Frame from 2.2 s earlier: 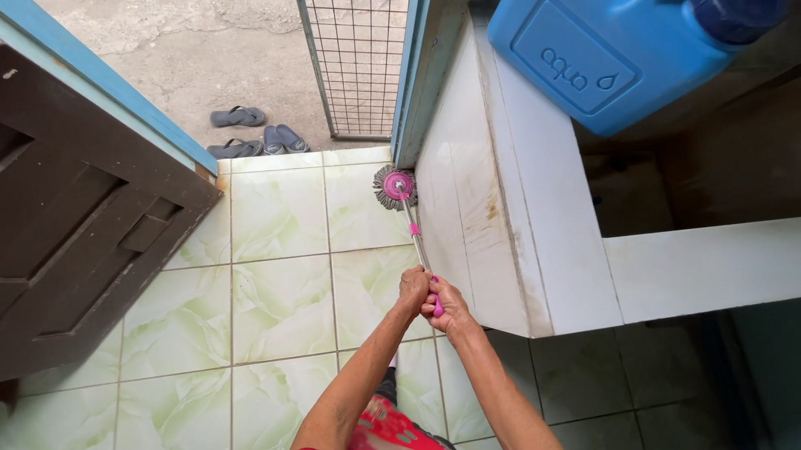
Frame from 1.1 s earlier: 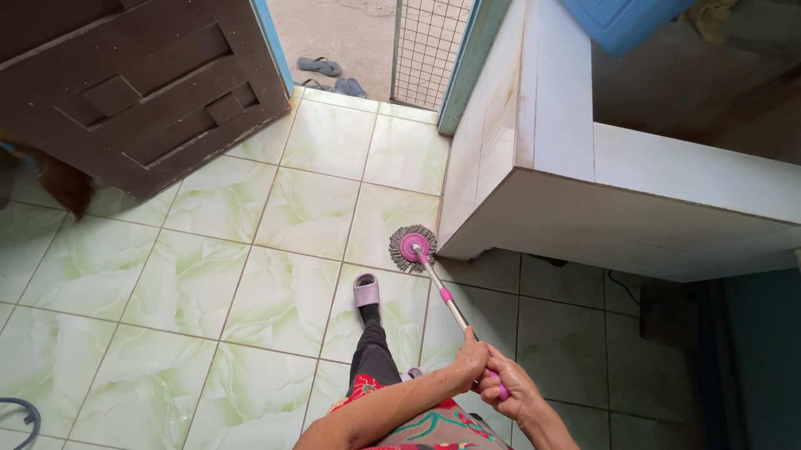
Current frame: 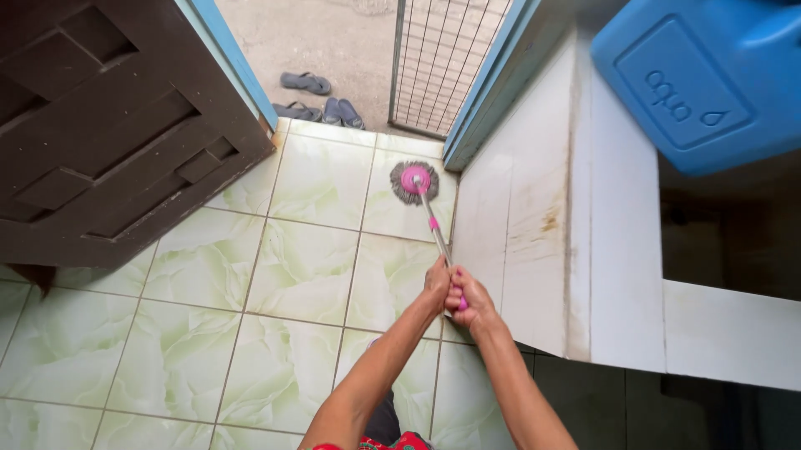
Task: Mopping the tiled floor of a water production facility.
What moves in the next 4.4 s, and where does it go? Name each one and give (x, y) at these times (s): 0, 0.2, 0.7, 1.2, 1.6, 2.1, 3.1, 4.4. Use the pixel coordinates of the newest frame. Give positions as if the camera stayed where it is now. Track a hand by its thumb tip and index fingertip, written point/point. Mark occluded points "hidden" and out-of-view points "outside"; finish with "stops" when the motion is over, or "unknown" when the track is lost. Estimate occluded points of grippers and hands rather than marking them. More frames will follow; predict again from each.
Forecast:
pink spin mop with gray head: (421, 190) (421, 157) (401, 228) (387, 226) (373, 148) (360, 224) (317, 131) (277, 165)
left hand: (441, 255)/(456, 271) (447, 238)/(446, 226) (443, 345)/(432, 327) (438, 327)/(430, 312) (411, 236)/(405, 224) (418, 329)/(410, 314) (366, 205)/(362, 197) (333, 246)/(330, 236)
right hand: (451, 275)/(456, 273) (446, 242)/(451, 239) (441, 361)/(440, 341) (442, 344)/(439, 323) (407, 244)/(409, 237) (421, 345)/(417, 324) (364, 214)/(366, 205) (330, 259)/(330, 250)

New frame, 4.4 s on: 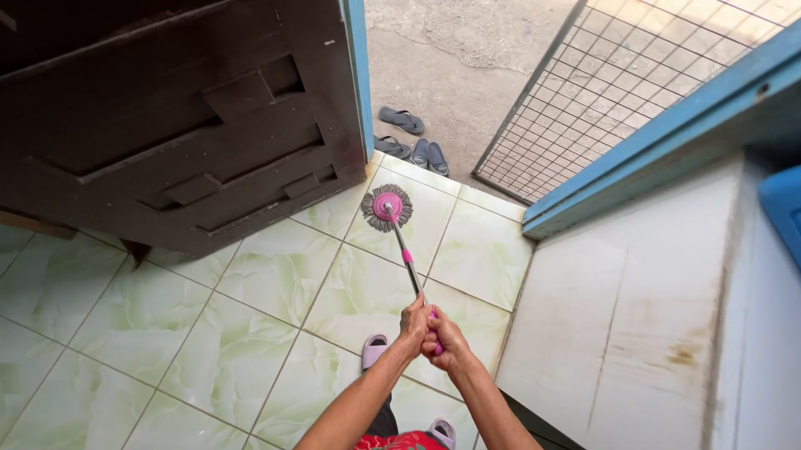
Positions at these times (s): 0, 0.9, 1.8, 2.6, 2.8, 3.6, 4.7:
pink spin mop with gray head: (392, 215) (368, 235) (349, 253) (357, 213) (362, 207) (344, 282) (384, 199)
left hand: (427, 305)/(421, 291) (411, 336)/(407, 322) (404, 326)/(397, 315) (410, 290)/(408, 286) (405, 286)/(404, 280) (305, 379)/(310, 375) (347, 308)/(354, 291)
right hand: (426, 320)/(429, 311) (415, 358)/(416, 332) (404, 346)/(400, 335) (410, 297)/(408, 291) (404, 294)/(401, 295) (308, 365)/(305, 376) (362, 290)/(363, 287)

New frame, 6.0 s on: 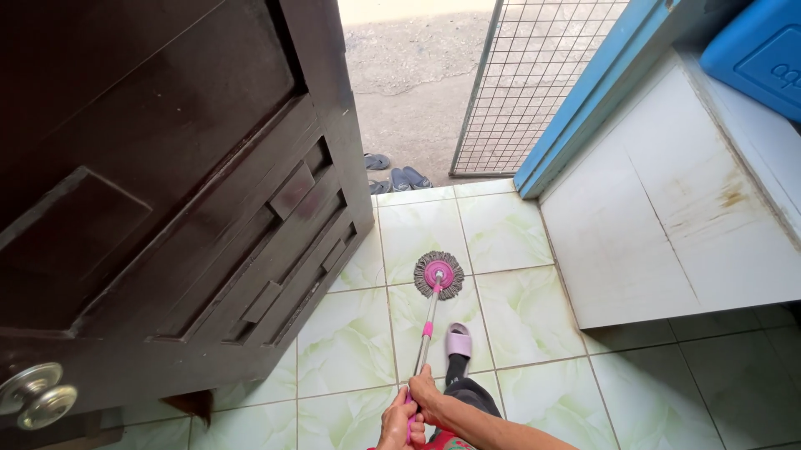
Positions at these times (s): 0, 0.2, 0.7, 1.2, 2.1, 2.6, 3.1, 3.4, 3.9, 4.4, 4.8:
pink spin mop with gray head: (438, 283) (447, 254) (477, 173) (474, 170) (424, 192) (528, 194) (536, 215) (551, 192) (549, 261) (545, 350) (579, 433)
left hand: (415, 405)/(405, 384) (429, 372)/(420, 350) (481, 263)/(471, 252) (456, 245)/(453, 241) (440, 296)/(428, 283) (523, 271)/(510, 262) (481, 291)/(476, 278) (516, 266)/(510, 254) (509, 355)/(499, 333) outside outside
right hand: (416, 378)/(417, 365) (429, 349)/(430, 339) (468, 257)/(479, 251) (455, 253)/(460, 247) (428, 284)/(435, 275) (506, 270)/(510, 267) (472, 295)/(473, 295) (504, 270)/(505, 268) (499, 338)/(496, 339) (512, 436)/(504, 446) outside

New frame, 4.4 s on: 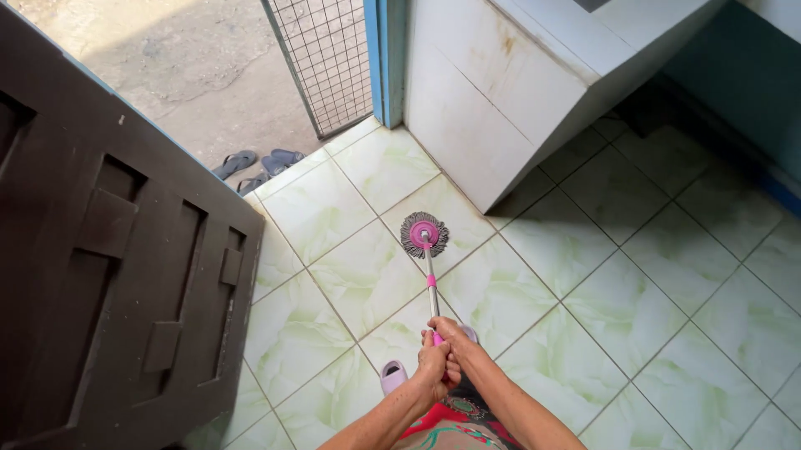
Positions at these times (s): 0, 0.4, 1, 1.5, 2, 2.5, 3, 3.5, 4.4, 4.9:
pink spin mop with gray head: (427, 243) (464, 292) (481, 330) (461, 274) (431, 203) (425, 196) (483, 228) (435, 166) (475, 179) (449, 210)
left hand: (451, 345)/(449, 337) (523, 369)/(521, 385) (567, 390)/(572, 394) (534, 329)/(541, 334) (489, 251)/(492, 258) (491, 253)/(473, 255) (547, 276)/(535, 280) (496, 221)/(483, 224) (557, 245)/(533, 244) (530, 260)/(521, 259)
right hand: (429, 324)/(425, 335) (519, 359)/(513, 373) (602, 435)/(588, 428) (555, 350)/(546, 344) (507, 258)/(497, 244) (512, 262)/(505, 254) (566, 289)/(551, 276) (512, 222)/(502, 215) (575, 252)/(563, 246) (552, 273)/(539, 269)

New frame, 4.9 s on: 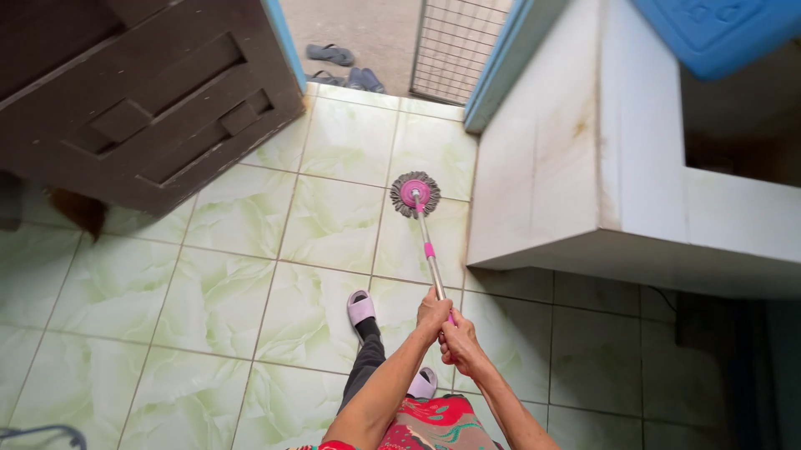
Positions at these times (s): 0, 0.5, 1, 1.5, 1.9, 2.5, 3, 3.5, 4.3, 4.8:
pink spin mop with gray head: (418, 202) (272, 168) (260, 178) (401, 213) (425, 225) (280, 201) (207, 227) (256, 329) (249, 342) (182, 292)
left hand: (446, 304)/(443, 297) (327, 253)/(320, 249) (336, 262)/(318, 254) (452, 306)/(436, 295) (446, 316)/(438, 305) (324, 286)/(312, 281) (286, 286)/(286, 290) (395, 329)/(398, 331) (336, 305)/(349, 306) (262, 259)/(277, 262)
right hand: (443, 326)/(439, 314) (313, 266)/(314, 265) (332, 279)/(328, 267) (447, 329)/(446, 318) (435, 334)/(436, 331) (308, 304)/(307, 299) (280, 310)/(280, 298) (399, 355)/(394, 342) (342, 312)/(345, 312) (268, 267)/(275, 268)

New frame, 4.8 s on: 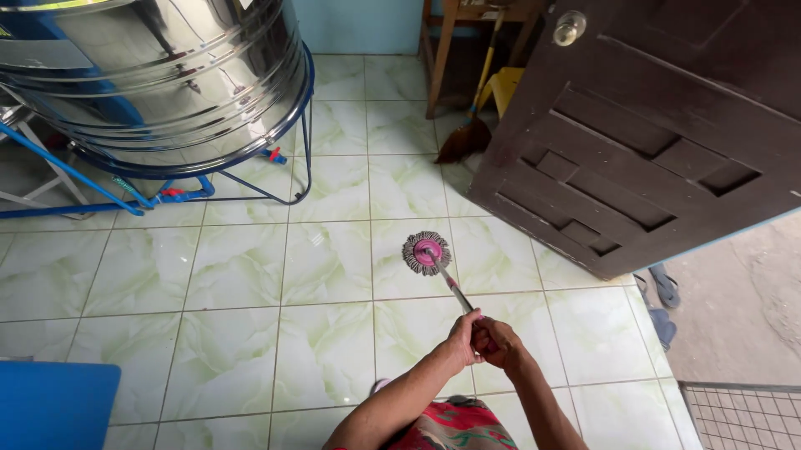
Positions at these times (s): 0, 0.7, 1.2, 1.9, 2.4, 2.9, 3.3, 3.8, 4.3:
pink spin mop with gray head: (433, 259) (395, 174) (360, 126) (347, 241) (311, 181) (296, 127) (306, 143) (281, 201) (273, 192)
left hand: (479, 307)/(481, 321) (440, 220)/(435, 222) (393, 183)/(390, 183) (388, 293)/(385, 292) (351, 238)/(350, 241) (333, 182)/(335, 185) (347, 218)/(349, 219) (335, 290)/(339, 296) (318, 267)/(318, 261)
right hand: (478, 317)/(483, 324) (436, 232)/(434, 237) (387, 186)/(384, 189) (384, 295)/(379, 305) (357, 247)/(347, 256) (336, 187)/(331, 196) (349, 222)/(345, 221) (328, 291)/(326, 287) (316, 268)/(319, 261)

